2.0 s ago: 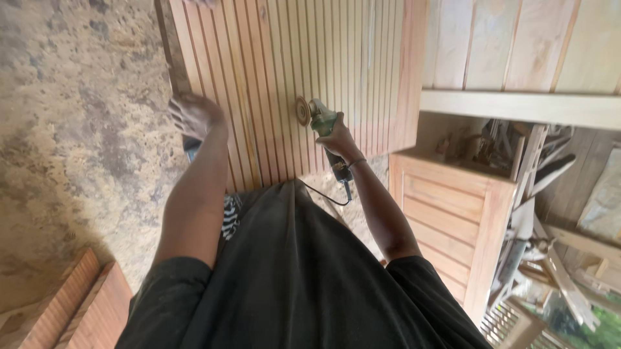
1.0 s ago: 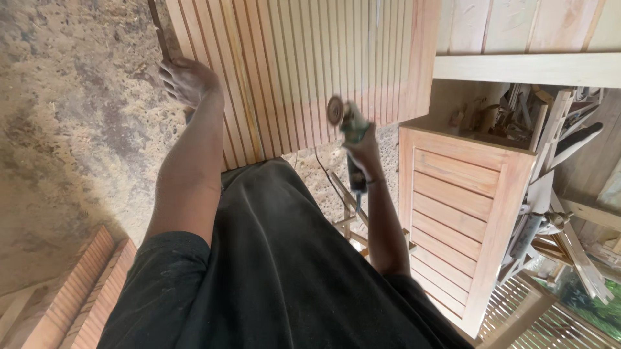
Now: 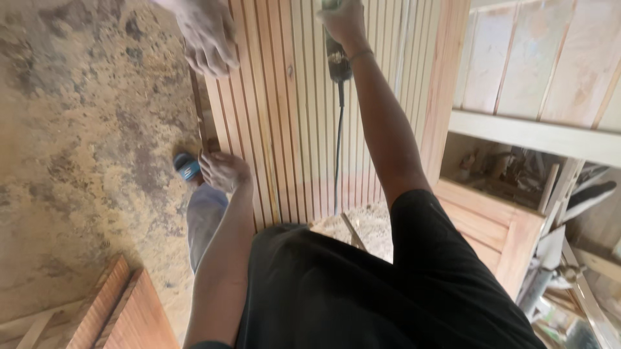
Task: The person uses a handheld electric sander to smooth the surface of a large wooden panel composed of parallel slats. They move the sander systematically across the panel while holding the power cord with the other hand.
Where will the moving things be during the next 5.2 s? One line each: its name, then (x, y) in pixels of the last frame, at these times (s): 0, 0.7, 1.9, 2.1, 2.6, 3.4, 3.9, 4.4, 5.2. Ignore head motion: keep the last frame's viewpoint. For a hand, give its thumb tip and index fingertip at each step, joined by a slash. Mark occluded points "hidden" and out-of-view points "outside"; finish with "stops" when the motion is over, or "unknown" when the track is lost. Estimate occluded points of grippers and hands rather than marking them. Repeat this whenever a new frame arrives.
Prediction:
green and black handheld electric sander: (337, 39) (334, 30) (340, 203) (339, 228) (343, 248) (329, 66) (323, 51) (326, 118) (331, 246)
black power cord: (338, 155) (336, 157) (331, 251) (327, 265) (342, 296) (332, 179) (333, 171) (342, 199) (329, 275)
left hand: (212, 150)/(203, 147) (212, 150)/(202, 147) (140, 272)/(144, 267) (171, 258)/(179, 254) (143, 217)/(151, 209) (163, 305)/(169, 293) (188, 318)/(195, 309) (145, 281)/(150, 270) (182, 221)/(187, 216)
right hand: (321, 13)/outside (323, 26)/outside (329, 213)/(348, 191) (328, 237)/(344, 214) (330, 253)/(346, 232) (317, 70)/(351, 36) (313, 49)/(342, 14) (317, 123)/(345, 92) (324, 250)/(340, 228)

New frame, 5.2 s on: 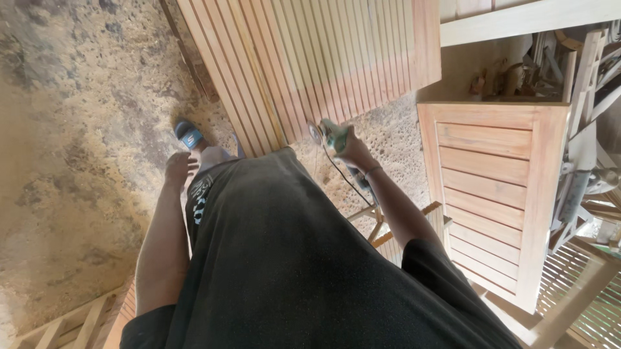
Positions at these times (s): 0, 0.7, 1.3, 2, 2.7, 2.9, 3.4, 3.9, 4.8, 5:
green and black handheld electric sander: (342, 150) (306, 35) outside (291, 7) (329, 133) (334, 160) (345, 148) (353, 137) (361, 113) (359, 86)
black power cord: (345, 180) (327, 124) (308, 73) (324, 108) (333, 175) (343, 191) (339, 188) (305, 158) (262, 129) (250, 111)
left hand: (189, 150)/(195, 148) (180, 168)/(187, 165) (193, 195)/(193, 191) (175, 177)/(180, 171) (199, 171)/(198, 161) (199, 171)/(201, 162) (201, 171)/(203, 171) (269, 154)/(279, 142) (265, 159)/(275, 118) (244, 119)/(254, 118)
right hand: (335, 156)/(346, 131) (294, 42)/(309, 14) outside (282, 13)/outside (320, 144)/(330, 118) (325, 164)/(334, 139) (335, 156)/(350, 136) (353, 130)/(351, 128) (358, 101)/(365, 103) (352, 70)/(360, 72)

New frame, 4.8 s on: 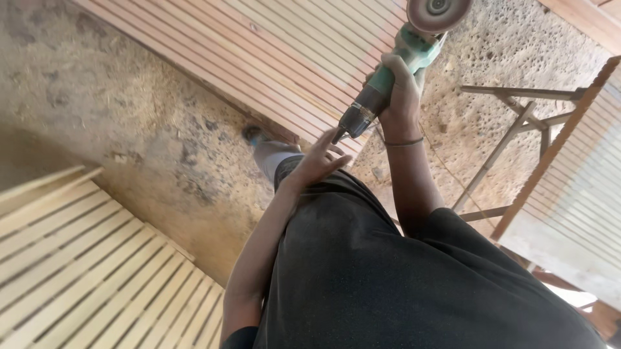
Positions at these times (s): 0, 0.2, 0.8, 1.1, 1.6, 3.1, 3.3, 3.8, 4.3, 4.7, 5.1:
green and black handheld electric sander: (400, 68) (379, 50) (397, 189) (367, 177) (377, 90) (344, 116) (331, 118) (258, 90) (311, 85) (360, 91) (370, 88)
black power cord: (337, 139) (322, 131) (352, 131) (391, 85) outside outside outside outside outside outside outside
left hand: (354, 159)/(340, 123) (321, 140)/(329, 133) (384, 126)/(384, 136) (467, 51)/(465, 52) outside outside outside outside outside outside outside
right hand: (388, 62)/(398, 55) (363, 45)/(373, 38) (406, 179)/(406, 182) (376, 175)/(373, 173) (390, 85)/(387, 86) (344, 107)/(343, 113) (336, 109)/(332, 112) (268, 81)/(268, 82) (313, 73)/(317, 87) (366, 81)/(366, 88) (377, 78)/(379, 88)

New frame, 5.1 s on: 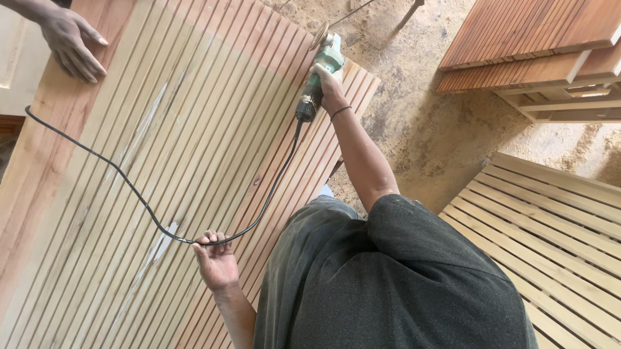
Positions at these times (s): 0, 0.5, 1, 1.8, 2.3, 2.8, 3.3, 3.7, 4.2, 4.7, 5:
green and black handheld electric sander: (320, 76) (318, 73) (293, 121) (256, 187) (233, 236) (232, 251) (299, 163) (306, 93) (309, 61) (302, 71) (280, 111)
black power cord: (194, 242) (190, 241) (173, 277) (141, 329) outside outside (174, 316) (190, 268) (209, 238) (201, 246) (179, 288)
left hand: (192, 247)/(207, 242) (191, 247)/(204, 242) (163, 280)/(178, 274) (131, 333)/(144, 325) outside outside (162, 308)/(177, 316) (182, 264)/(199, 265) (207, 233)/(224, 233) (196, 242)/(212, 243) (171, 279)/(187, 289)
right hand: (312, 69)/(318, 65) (310, 64)/(321, 60) (284, 113)/(302, 109) (247, 182)/(270, 177) (223, 235)/(252, 223) (222, 253)/(228, 247) (289, 167)/(294, 157) (297, 92)/(303, 84) (300, 52)/(304, 53) (291, 60)/(297, 60) (269, 103)/(275, 102)

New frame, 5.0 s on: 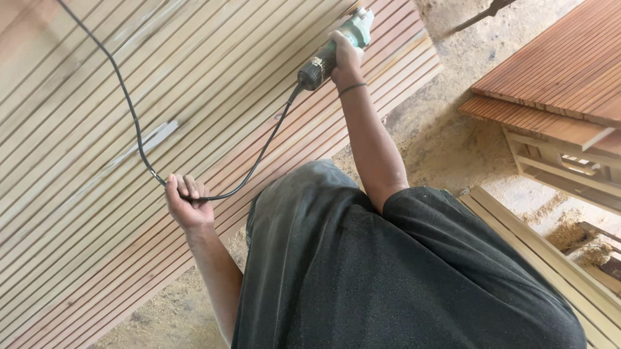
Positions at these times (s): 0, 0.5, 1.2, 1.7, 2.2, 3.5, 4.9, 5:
green and black handheld electric sander: (338, 48) (263, 105) (200, 164) (161, 214) (244, 125) outside (211, 140) (201, 146)
black power cord: (173, 189) (94, 250) (20, 287) (21, 293) (65, 273) (207, 146) (55, 278) (44, 283)
left hand: (167, 177)/(181, 194) (92, 240)/(106, 256) (11, 276)/(31, 291) (8, 283)/(27, 297) (57, 263)/(76, 275) (221, 145)/(231, 151) (44, 275)/(60, 282) (36, 280)/(52, 286)
right hand: (331, 34)/(335, 37) (256, 93)/(277, 99) (187, 157)/(214, 155) (147, 210)/(159, 204) (235, 114)/(238, 115) outside (199, 133)/(229, 135) (189, 140)/(215, 137)

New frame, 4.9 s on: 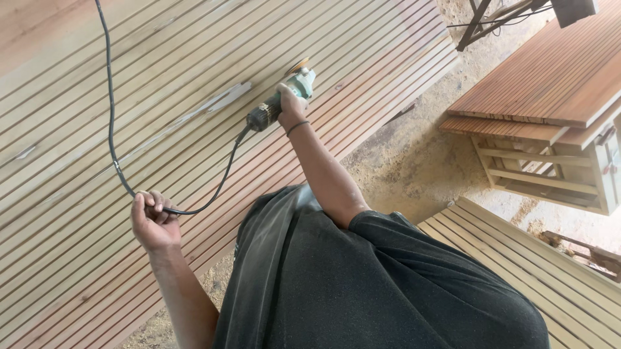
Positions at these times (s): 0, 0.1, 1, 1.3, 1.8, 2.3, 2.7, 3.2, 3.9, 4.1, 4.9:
green and black handheld electric sander: (283, 97) (273, 103) (279, 109) (364, 48) outside outside outside (345, 33) (285, 79) (272, 88) (195, 157)
black power cord: (144, 201) (130, 206) (127, 212) (212, 155) (326, 69) (320, 59) (309, 62) (223, 132) (142, 188) (118, 203) (67, 245)
left hand: (135, 195)/(147, 207) (123, 201)/(136, 212) (118, 199)/(133, 210) (216, 153)/(226, 159) (343, 80)/(352, 84) (339, 69)/(348, 73) (323, 69)/(331, 74) (227, 130)/(236, 134) (142, 190)/(154, 191) (119, 206)/(132, 207) (59, 246)/(76, 251)
right hand: (279, 84)/(296, 97) (269, 91)/(283, 97) (270, 100)/(279, 97) (358, 41)/(366, 39) outside outside outside (345, 17)/(353, 32) (281, 65)/(307, 88) (266, 75)/(295, 99) (186, 146)/(224, 156)

